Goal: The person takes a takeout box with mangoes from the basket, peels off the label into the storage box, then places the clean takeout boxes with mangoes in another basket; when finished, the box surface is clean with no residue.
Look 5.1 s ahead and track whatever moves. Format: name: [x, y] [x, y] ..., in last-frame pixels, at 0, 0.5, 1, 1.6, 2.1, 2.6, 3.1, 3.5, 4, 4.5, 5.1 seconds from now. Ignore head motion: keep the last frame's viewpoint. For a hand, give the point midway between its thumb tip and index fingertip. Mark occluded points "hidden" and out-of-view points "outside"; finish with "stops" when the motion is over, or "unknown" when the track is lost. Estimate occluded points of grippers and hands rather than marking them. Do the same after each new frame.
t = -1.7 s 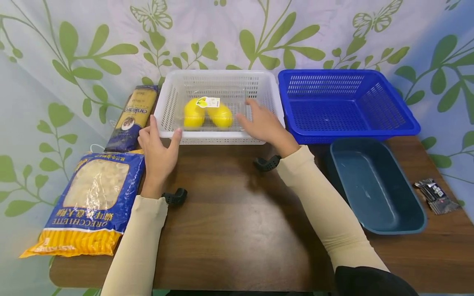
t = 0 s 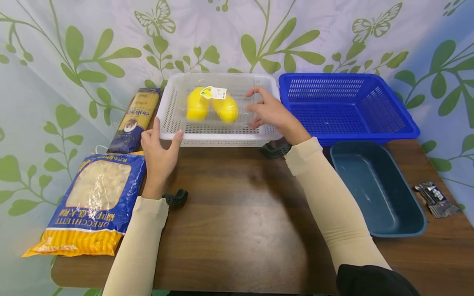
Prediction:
clear plastic takeout box with two mangoes: [220, 100] [230, 97] [238, 106] [251, 136] [250, 162] [246, 182] [248, 184] [248, 184] [250, 183] stops
white and yellow mango label sticker: [214, 93] [225, 86] [236, 96] [249, 127] [246, 154] [242, 175] [246, 179] stops
left hand: [170, 125] [170, 125] [170, 125] [170, 125] [171, 125] [170, 125] [170, 125] [168, 135] [210, 169] [221, 175] [222, 177]
right hand: [249, 100] [267, 93] [283, 104] [301, 136] [299, 164] [293, 184] [290, 190] [289, 189] [292, 189] [294, 189] [294, 177]

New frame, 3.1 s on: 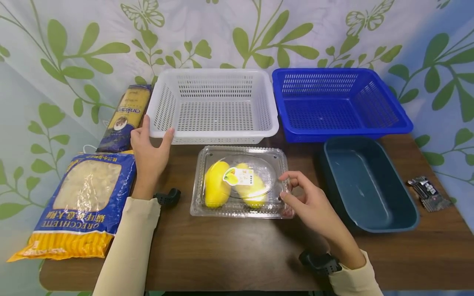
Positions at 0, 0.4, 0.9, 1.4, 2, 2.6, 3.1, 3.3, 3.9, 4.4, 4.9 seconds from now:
left hand: [160, 123] [157, 133] [202, 167] [213, 173] stops
right hand: [284, 187] [283, 187] [286, 187] [288, 186] [288, 175] [253, 178] [251, 179] [251, 180] stops

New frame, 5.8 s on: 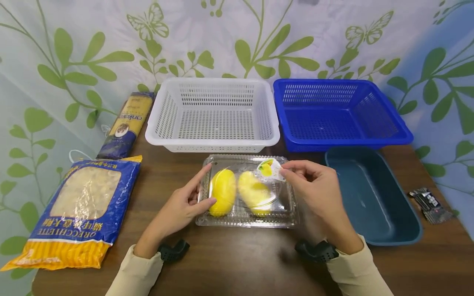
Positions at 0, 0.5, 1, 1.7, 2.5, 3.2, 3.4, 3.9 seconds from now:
clear plastic takeout box with two mangoes: [245, 191] [247, 190] [247, 190] [249, 191] [250, 191] [251, 190] [251, 192] [262, 183]
white and yellow mango label sticker: [270, 169] [352, 172] [354, 198] stops
left hand: [215, 183] [215, 184] [215, 183] [216, 185] [216, 186] [217, 186] [217, 187] [223, 177]
right hand: [286, 170] [371, 178] [371, 194] [391, 168] [397, 136] stops

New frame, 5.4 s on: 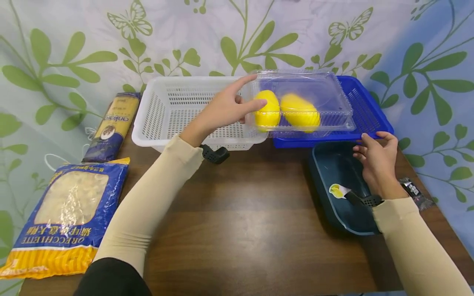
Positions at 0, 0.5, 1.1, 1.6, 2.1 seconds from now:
clear plastic takeout box with two mangoes: [298, 104] [318, 99] [318, 108] [321, 112] [322, 110]
left hand: [267, 87] [290, 86] [301, 90] [307, 101] [310, 111]

